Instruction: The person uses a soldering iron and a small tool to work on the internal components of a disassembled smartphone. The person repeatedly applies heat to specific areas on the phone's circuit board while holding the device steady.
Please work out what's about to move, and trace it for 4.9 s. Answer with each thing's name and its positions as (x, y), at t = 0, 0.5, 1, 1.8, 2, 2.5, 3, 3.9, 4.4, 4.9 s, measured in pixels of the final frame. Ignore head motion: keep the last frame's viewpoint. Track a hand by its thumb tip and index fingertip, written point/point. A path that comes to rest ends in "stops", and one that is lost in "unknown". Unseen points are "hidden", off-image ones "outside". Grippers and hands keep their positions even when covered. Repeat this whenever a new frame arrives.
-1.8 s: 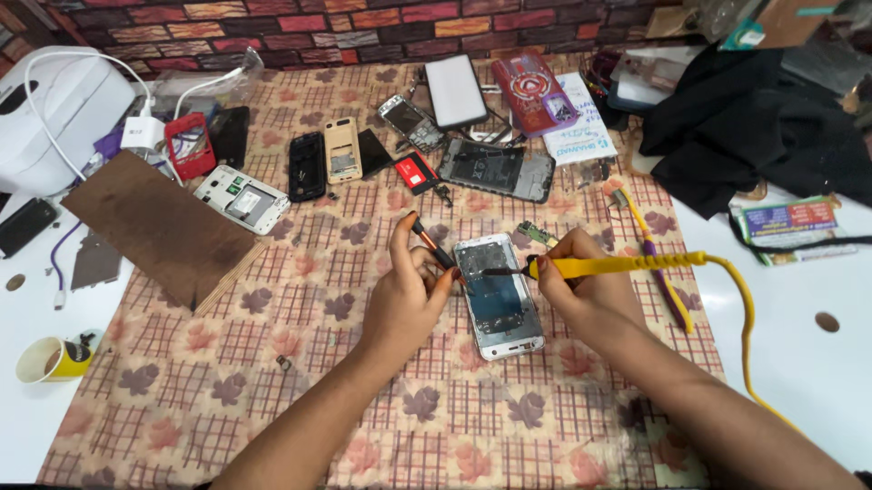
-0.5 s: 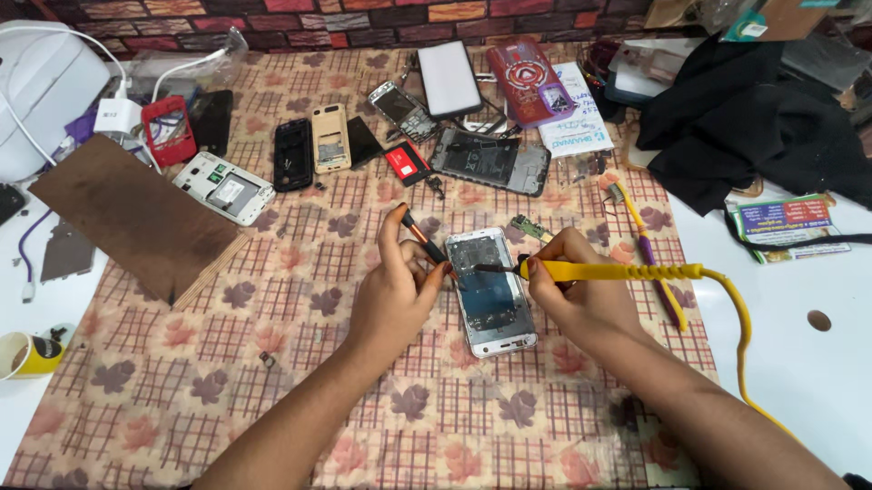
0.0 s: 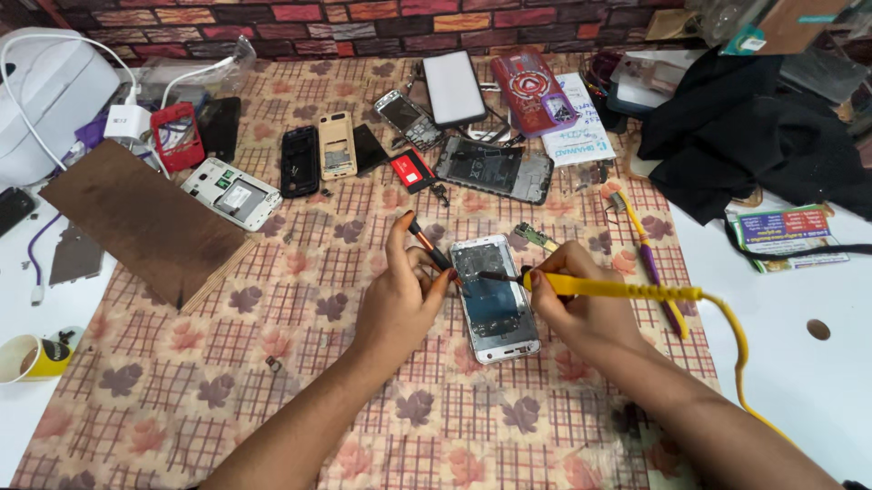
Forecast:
yellow soldering iron: (583, 286) (569, 315) (557, 336) (599, 249) (595, 260) (573, 306) (598, 241) (603, 268) stops
right hand: (531, 280)/(546, 276) (525, 302)/(537, 294) (515, 313)/(526, 303) (568, 242)/(567, 256) (553, 252)/(557, 265) (528, 291)/(543, 288) (566, 239)/(567, 252) (562, 258)/(568, 270) (559, 262)/(567, 267) (556, 257)/(562, 265)

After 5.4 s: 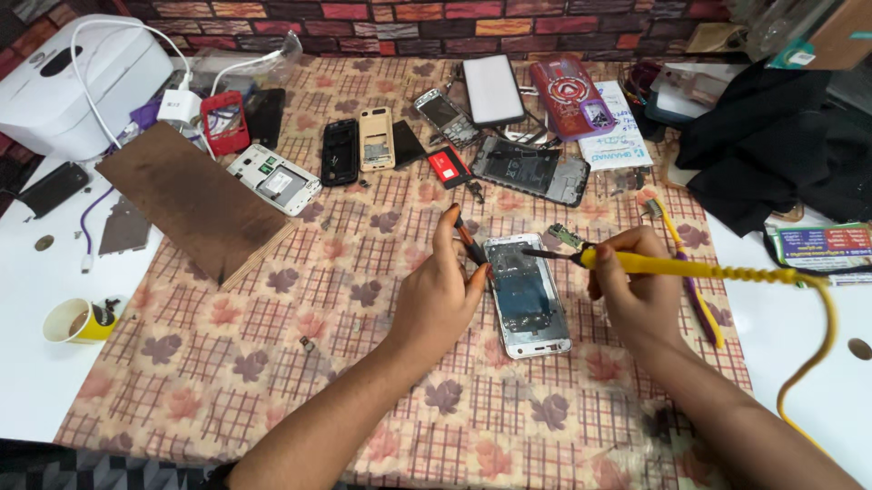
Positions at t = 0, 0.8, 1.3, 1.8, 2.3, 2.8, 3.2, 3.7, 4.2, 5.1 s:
yellow soldering iron: (643, 264) (615, 273) (620, 276) (613, 282) (611, 289) (609, 287) (609, 288) (609, 287) (595, 277) (563, 349)
right hand: (600, 249)/(604, 256) (569, 264)/(581, 258) (578, 262)/(589, 255) (570, 266)/(585, 260) (565, 270)/(582, 262) (564, 270)/(583, 262) (565, 271)/(581, 262) (565, 269)/(580, 261) (554, 276)/(556, 260) (532, 323)/(541, 307)

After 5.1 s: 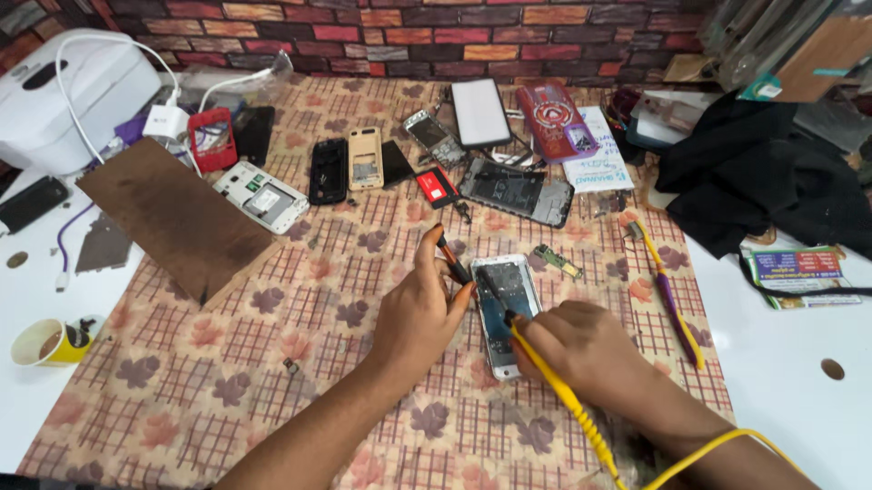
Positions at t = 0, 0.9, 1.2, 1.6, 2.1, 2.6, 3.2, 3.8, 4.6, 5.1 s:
yellow soldering iron: (548, 372) (584, 324) (560, 357) (575, 342) (600, 304) (592, 319) (570, 358) (608, 295) (593, 312) (604, 297)
right hand: (518, 345)/(527, 329) (546, 309)/(556, 298) (534, 334)/(545, 324) (541, 321)/(551, 307) (567, 292)/(574, 290) (553, 303)/(563, 296) (535, 327)/(544, 315) (575, 279)/(577, 285) (557, 297)/(566, 295) (566, 286)/(570, 286)

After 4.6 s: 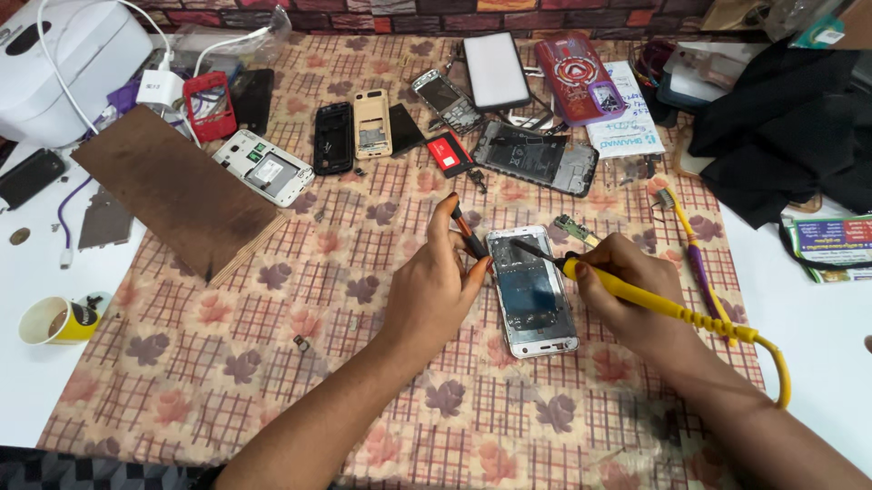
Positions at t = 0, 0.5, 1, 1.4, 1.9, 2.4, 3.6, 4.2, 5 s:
yellow soldering iron: (619, 287) (631, 271) (628, 273) (627, 277) (624, 279) (621, 278) (627, 277) (624, 276) (625, 269)
right hand: (579, 271)/(589, 269) (590, 260)/(594, 259) (587, 263)/(592, 264) (583, 266)/(588, 267) (581, 266)/(588, 267) (579, 266)/(587, 264) (581, 266)/(588, 262) (583, 268)/(590, 263) (578, 269)/(578, 242)

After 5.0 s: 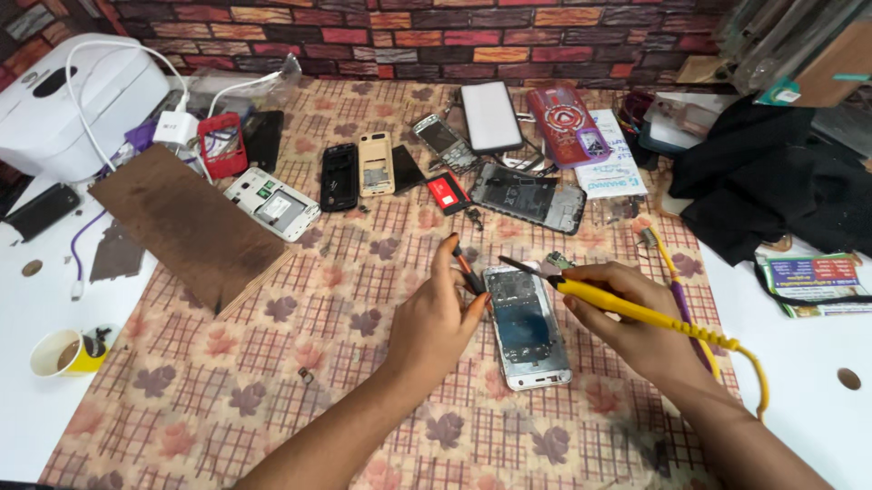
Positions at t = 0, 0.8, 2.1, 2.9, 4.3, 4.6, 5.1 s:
yellow soldering iron: (613, 304) (609, 327) (596, 371) (623, 323) (632, 308) (628, 315) (615, 323)
right hand: (569, 303)/(569, 277) (569, 316)/(572, 306) (561, 340)/(575, 336) (585, 300)/(589, 303) (597, 286)/(598, 294) (589, 290)/(594, 298) (578, 306)/(582, 309)

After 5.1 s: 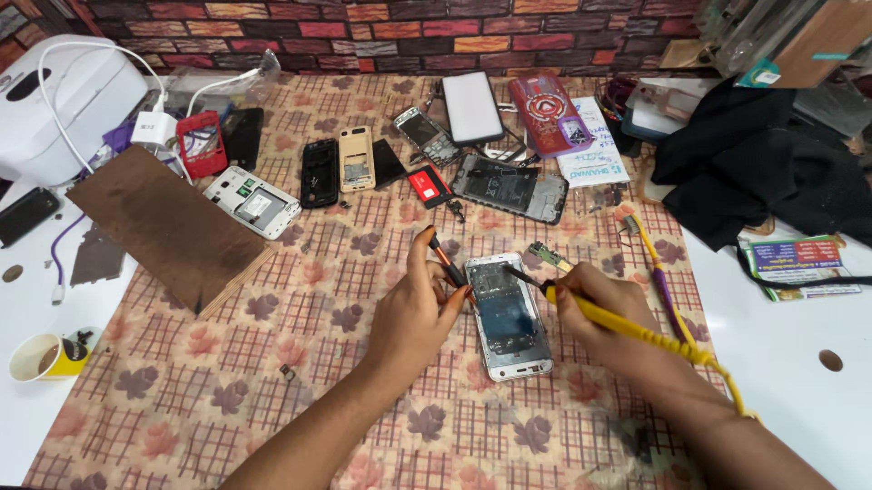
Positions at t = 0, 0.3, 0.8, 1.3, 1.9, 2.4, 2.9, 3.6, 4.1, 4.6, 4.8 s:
yellow soldering iron: (597, 314) (624, 273) (627, 274) (608, 304) (587, 347) (608, 315) (604, 310) (624, 272) (613, 291) (599, 316) (593, 317)
right hand: (560, 298)/(565, 300) (590, 259)/(587, 272) (594, 259)/(589, 273) (569, 282)/(576, 289) (553, 316)/(553, 305) (568, 288)/(578, 293) (567, 285)/(573, 289) (594, 255)/(589, 266) (580, 269)/(581, 285) (563, 293)/(566, 296) (558, 297)/(563, 303)

